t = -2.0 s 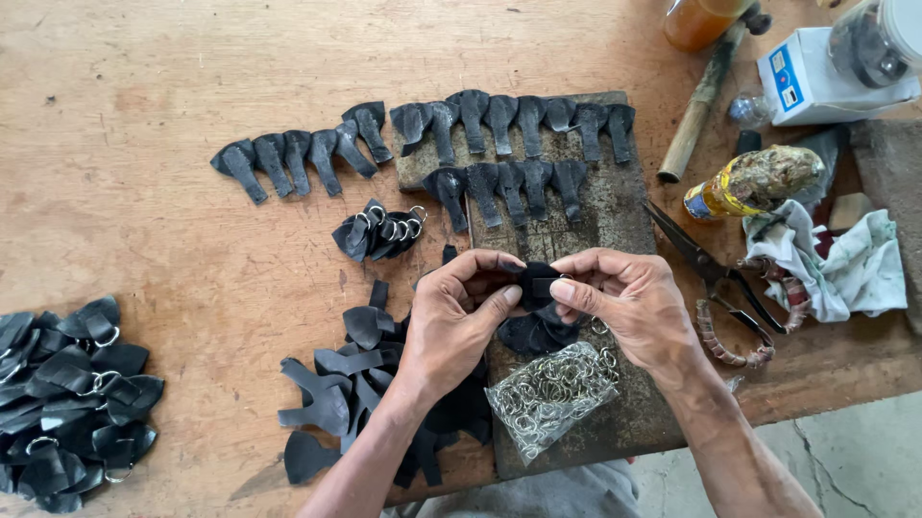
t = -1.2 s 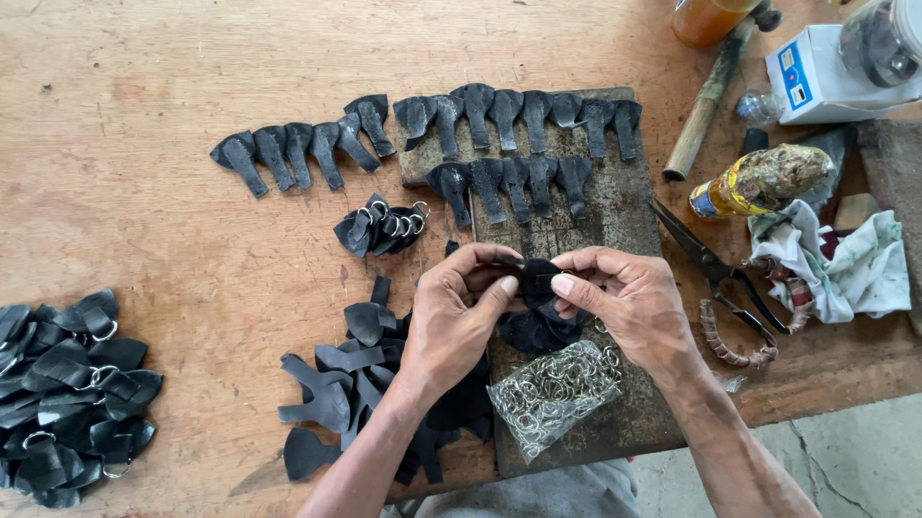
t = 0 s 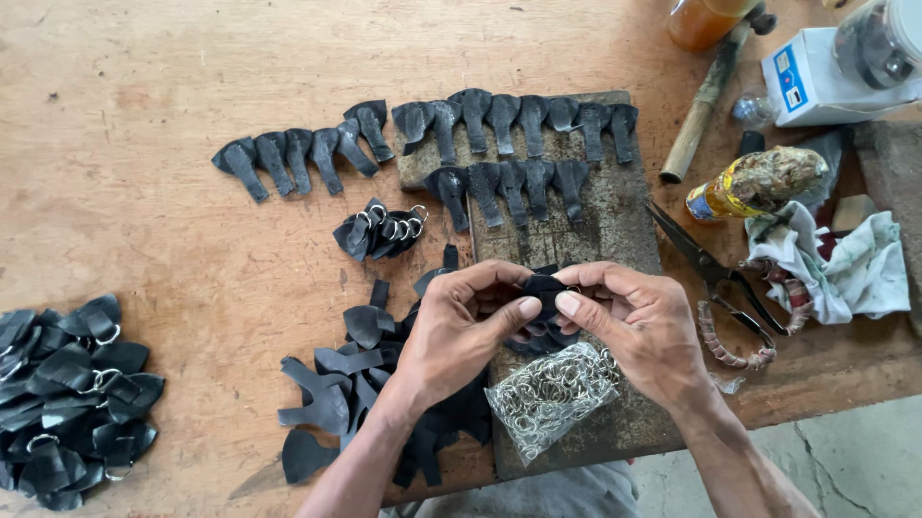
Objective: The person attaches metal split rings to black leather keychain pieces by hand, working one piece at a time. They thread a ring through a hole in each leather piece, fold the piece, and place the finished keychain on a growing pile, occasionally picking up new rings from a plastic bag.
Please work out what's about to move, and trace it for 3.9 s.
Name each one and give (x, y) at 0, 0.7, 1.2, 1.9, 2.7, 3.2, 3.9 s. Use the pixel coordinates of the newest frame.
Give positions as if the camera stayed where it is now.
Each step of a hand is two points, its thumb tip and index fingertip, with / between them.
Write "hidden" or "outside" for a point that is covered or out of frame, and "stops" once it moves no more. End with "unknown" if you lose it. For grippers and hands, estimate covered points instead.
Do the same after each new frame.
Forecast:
black leather keychain with ring: (542, 294) (533, 305) (543, 310) (525, 341) (549, 338) (560, 343) (555, 330)
left hand: (536, 304)/(541, 284) (527, 316)/(523, 298) (531, 323)/(534, 298) (535, 345)/(535, 333) (544, 350)/(556, 317) (564, 371)/(561, 357) (531, 348)/(540, 321)
right hand: (568, 303)/(561, 278) (545, 318)/(559, 310) (572, 336)/(555, 298) (541, 342)/(539, 330) (568, 348)/(571, 324) (581, 349)/(572, 336) (553, 342)/(550, 308)

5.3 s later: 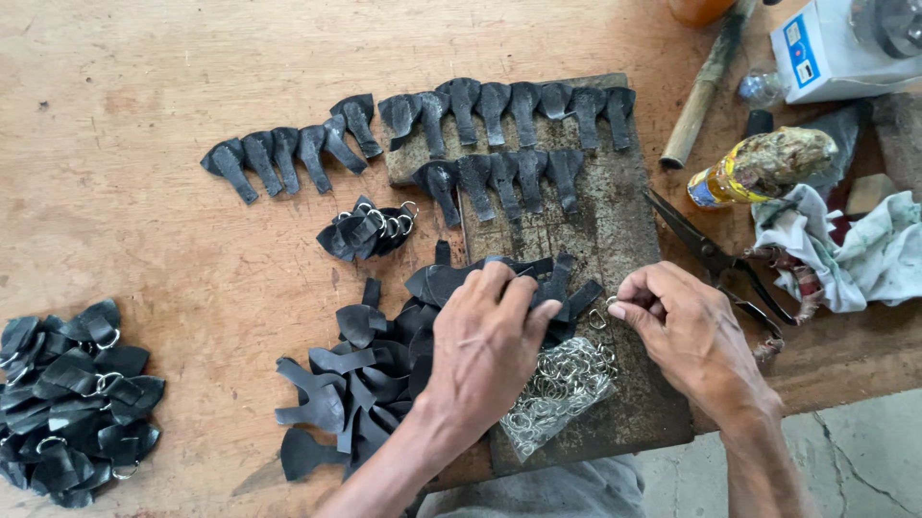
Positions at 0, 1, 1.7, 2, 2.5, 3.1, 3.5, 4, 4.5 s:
metal split ring: (614, 304) (594, 283) (566, 289) (557, 295) (543, 291) (547, 294) (549, 294) (552, 295) (561, 281)
left hand: (555, 307)/(529, 295) (536, 293)/(552, 270) (536, 304)/(542, 271) (535, 307)/(541, 279) (529, 302)/(518, 285) (552, 315)/(529, 283) (534, 304)/(530, 302) (534, 318)/(533, 306) (521, 306)/(519, 252)
right hand: (615, 310)/(627, 296) (601, 301)/(598, 272) (568, 311)/(568, 277) (557, 320)/(556, 289) (581, 315)/(571, 268) (557, 307)/(554, 275) (560, 307)/(559, 289) (555, 310)/(547, 281) (562, 295)/(554, 275)

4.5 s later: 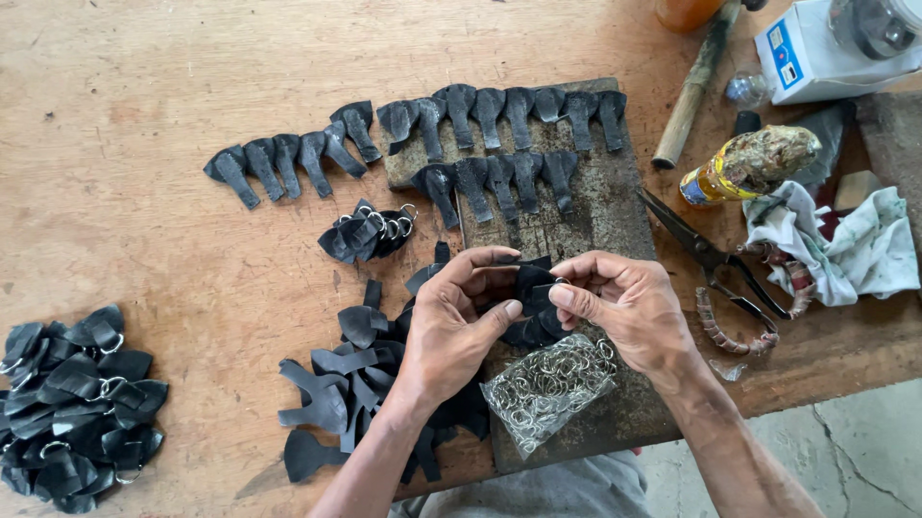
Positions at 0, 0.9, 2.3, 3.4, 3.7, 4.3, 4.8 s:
black leather piece: (534, 283) (535, 280) (513, 315) (529, 313) (532, 308) (538, 304) (531, 333)
metal split ring: (559, 282) (559, 276) (545, 308) (556, 312) (560, 307) (566, 301) (476, 271)
left hand: (520, 306)/(517, 254) (523, 301)/(519, 250) (525, 313)/(517, 314) (531, 327)/(530, 304) (524, 323)/(530, 301) (540, 328)/(533, 301) (523, 361)/(521, 350)
right hand: (559, 295)/(551, 276) (561, 285)/(556, 266) (538, 311)/(540, 302) (553, 333)/(544, 302) (546, 310)/(541, 299) (557, 319)/(554, 301) (547, 348)/(540, 324)

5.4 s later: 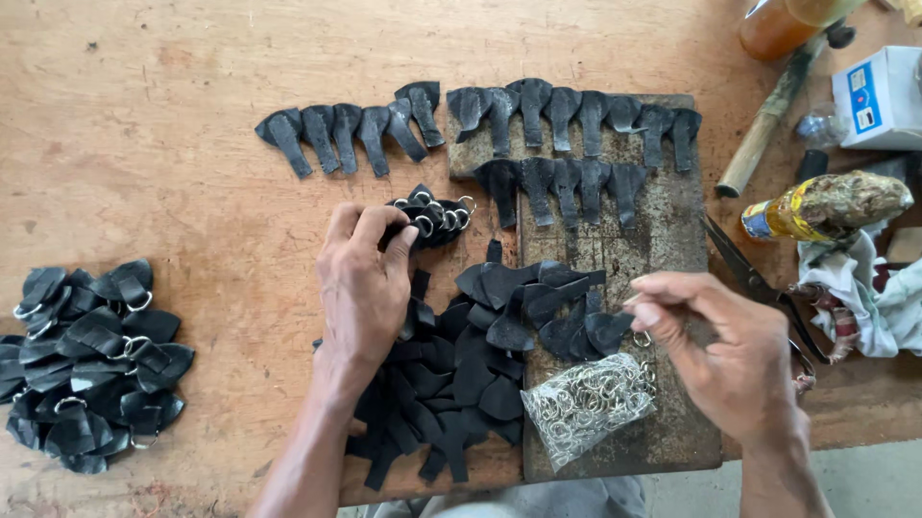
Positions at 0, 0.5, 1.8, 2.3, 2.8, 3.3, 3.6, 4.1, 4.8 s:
black leather piece: (608, 331) (608, 331) (601, 328) (587, 299) (571, 301) (568, 300) (567, 307) (565, 308) (564, 330)
metal split ring: (641, 338) (630, 335) (670, 306) (632, 299) (605, 298) (603, 300) (593, 305) (598, 312) (585, 331)
left hand: (408, 232)/(399, 220) (396, 231)/(386, 215) (580, 341)/(612, 320) (579, 313)/(595, 279) (575, 314)/(588, 284) (573, 307)/(574, 285) (580, 318)/(578, 296) (578, 319)/(573, 304) (600, 361)/(615, 316)
right hand: (643, 311)/(639, 286) (635, 344)/(644, 329) (663, 322)/(672, 291) (627, 321)/(636, 286) (604, 319)/(608, 289) (590, 323)/(598, 293) (586, 327)/(591, 298) (589, 333)/(596, 306) (600, 328)/(603, 290)

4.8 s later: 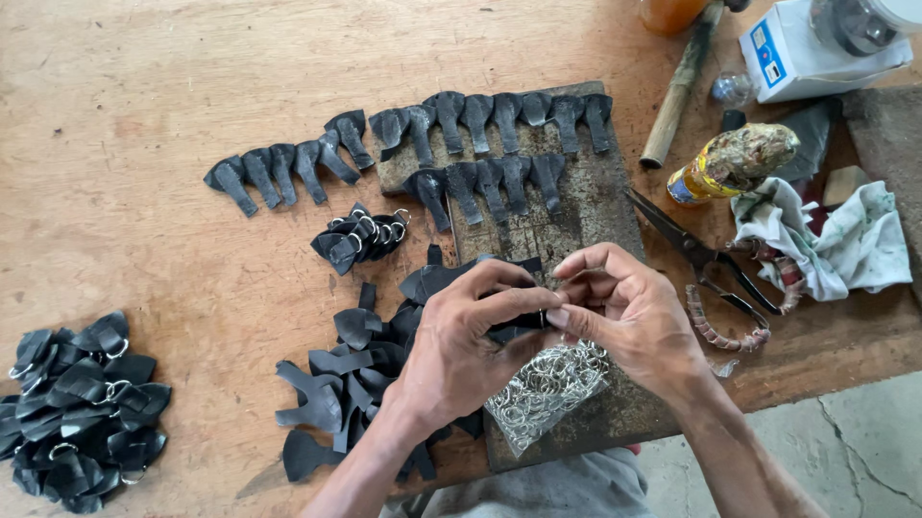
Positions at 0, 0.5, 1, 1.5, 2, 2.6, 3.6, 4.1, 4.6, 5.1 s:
black leather piece: (519, 319) (518, 324) (510, 329) (503, 328) (495, 332) (496, 330) (503, 295) (498, 277) (512, 283) (521, 279)
metal split ring: (543, 318) (537, 317) (523, 320) (515, 322) (516, 322) (514, 323) (529, 302) (525, 282) (535, 282) (546, 274)
left hand: (554, 344)/(558, 298) (541, 339)/(538, 302) (528, 339)/(519, 309) (523, 339)/(512, 306) (523, 346)/(515, 309) (520, 345)/(511, 306) (517, 316)/(491, 284) (506, 299)/(505, 294) (513, 310)/(507, 276) (511, 307)/(508, 255)
right hand: (562, 314)/(562, 277) (552, 304)/(553, 279) (549, 305)/(558, 280) (549, 302)/(557, 279) (530, 312)/(537, 334) (536, 317)/(541, 334) (539, 319)/(534, 290) (548, 298)/(534, 271) (538, 297)/(529, 273) (549, 286)/(540, 267)

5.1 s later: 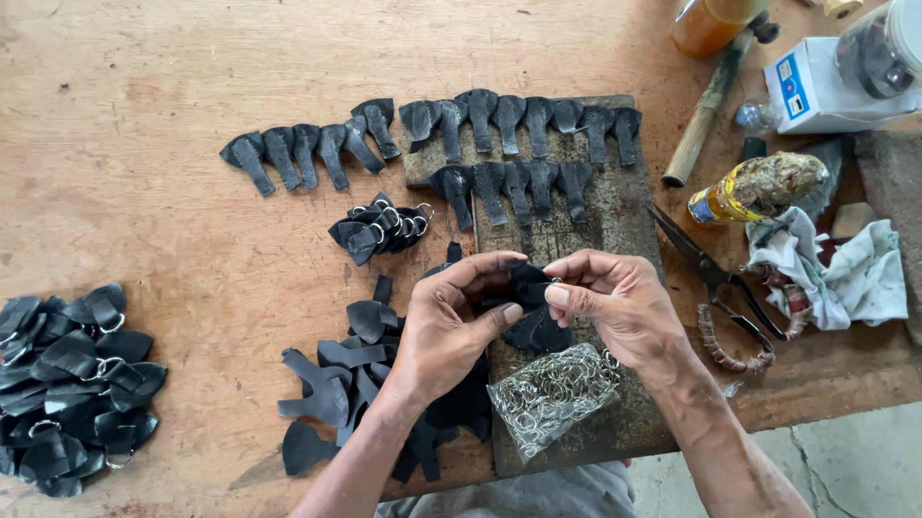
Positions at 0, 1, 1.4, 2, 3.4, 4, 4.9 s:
black leather piece: (530, 285) (552, 264) (549, 267) (535, 283) (518, 308) (519, 307) (512, 319)
metal split ring: (556, 282) (577, 262) (574, 265) (560, 284) (541, 303) (546, 314) hidden
left hand: (520, 313)/(521, 260) (478, 266)/(478, 238) (481, 268)/(489, 244) (536, 297)/(533, 284) (521, 321)/(521, 295) (528, 320)/(519, 304) (515, 324)/(515, 317)
right hand: (557, 294)/(549, 275) (577, 271)/(572, 251) (570, 276)/(567, 255) (558, 295)/(552, 276) (550, 318)/(552, 302) (566, 324)/(560, 314) (535, 321)/(530, 314)

